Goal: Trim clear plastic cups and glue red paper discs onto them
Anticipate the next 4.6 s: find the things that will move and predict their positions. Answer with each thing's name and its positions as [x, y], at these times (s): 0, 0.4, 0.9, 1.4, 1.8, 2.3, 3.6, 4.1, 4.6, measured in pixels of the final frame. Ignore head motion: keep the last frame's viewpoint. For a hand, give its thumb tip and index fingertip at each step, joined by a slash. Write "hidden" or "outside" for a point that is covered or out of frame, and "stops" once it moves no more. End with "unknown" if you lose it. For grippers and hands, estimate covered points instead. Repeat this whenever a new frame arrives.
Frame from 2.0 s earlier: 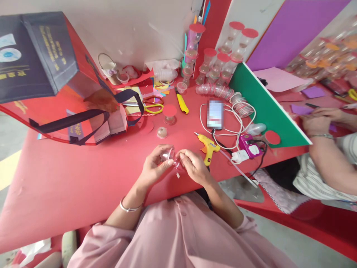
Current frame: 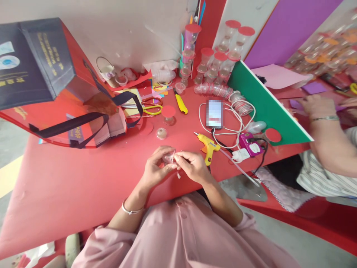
left hand: [178, 165]/[174, 150] [179, 166]/[176, 151] [180, 168]/[177, 152] [178, 167]/[176, 153] [180, 171]/[179, 156] [174, 164]/[175, 152] stops

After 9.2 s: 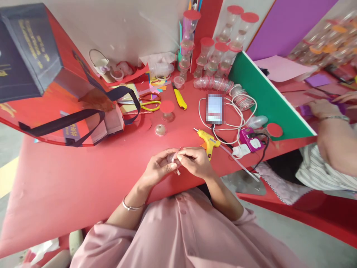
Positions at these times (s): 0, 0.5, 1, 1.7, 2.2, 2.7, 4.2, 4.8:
small clear plastic cup: [172, 158] [172, 158] [172, 159] [168, 153] [168, 152] [170, 153] [173, 153] [170, 155]
left hand: [176, 165]/[179, 151] [179, 167]/[178, 149] [180, 168]/[179, 150] [175, 160]/[170, 144] [174, 160]/[170, 144] [173, 158]/[169, 146] [169, 150]/[171, 148] [165, 150]/[167, 151]
right hand: [179, 157]/[176, 161] [178, 155]/[179, 164] [179, 156]/[179, 163] [178, 154]/[176, 154] [183, 150]/[177, 154] [175, 153]/[177, 144] [172, 157]/[173, 141] [169, 158]/[171, 144]

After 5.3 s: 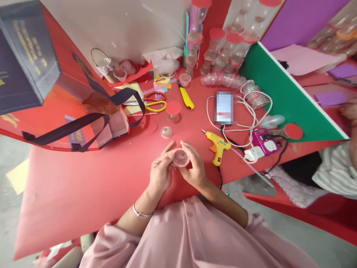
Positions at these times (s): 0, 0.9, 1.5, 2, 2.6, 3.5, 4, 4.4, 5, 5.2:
small clear plastic cup: [180, 158] [179, 163] [183, 158] [185, 160] [187, 160] [187, 158] [186, 160] [184, 162] [185, 161] [188, 160]
left hand: [173, 154]/[177, 150] [174, 157]/[173, 157] [169, 153]/[172, 155] [177, 156]/[181, 149] [179, 157]/[184, 153] [179, 158]/[178, 158] [181, 158]/[178, 160] [180, 158]/[177, 161] [179, 157]/[178, 161] [181, 158]/[179, 159]
right hand: [176, 162]/[182, 145] [177, 164]/[178, 152] [178, 164]/[186, 147] [182, 165]/[187, 148] [179, 167]/[190, 148] [180, 163]/[188, 147] [180, 166]/[187, 149] [179, 167]/[185, 153] [179, 166]/[185, 152] [180, 165]/[188, 149]

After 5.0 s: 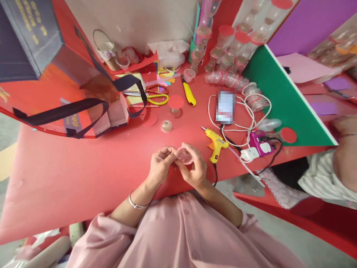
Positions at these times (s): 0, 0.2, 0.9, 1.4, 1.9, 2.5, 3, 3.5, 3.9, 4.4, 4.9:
left hand: [178, 151]/[176, 155] [181, 152]/[178, 154] [180, 151]/[178, 155] [178, 150]/[176, 155] [178, 147]/[177, 153] [178, 147]/[177, 153] [178, 147]/[174, 154] [177, 148]/[174, 152] [173, 144]/[176, 145] [176, 146]/[176, 151] [178, 149]/[176, 152]
right hand: [178, 160]/[186, 146] [179, 159]/[188, 144] [179, 160]/[187, 144] [178, 162]/[185, 148] [179, 159]/[185, 144] [180, 159]/[186, 143] [178, 162]/[182, 146] [178, 160]/[186, 143] [179, 159]/[187, 143] [178, 160]/[193, 141] [178, 160]/[187, 144]

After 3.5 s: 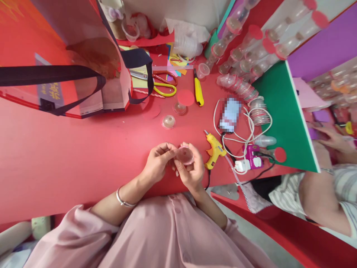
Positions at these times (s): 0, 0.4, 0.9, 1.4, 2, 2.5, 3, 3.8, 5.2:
left hand: [181, 150]/[175, 153] [176, 144]/[177, 145] [179, 148]/[176, 152] [182, 152]/[177, 153] [175, 146]/[176, 147] [182, 152]/[174, 155] [182, 152]/[177, 153] [181, 149]/[175, 154] [177, 156]/[177, 161]
right hand: [177, 161]/[189, 146] [178, 161]/[190, 145] [177, 161]/[197, 145] [176, 161]/[190, 147] [176, 162]/[193, 146] [175, 164]/[189, 146] [179, 162]/[194, 144] [176, 163]/[187, 145] [186, 167]/[199, 142]

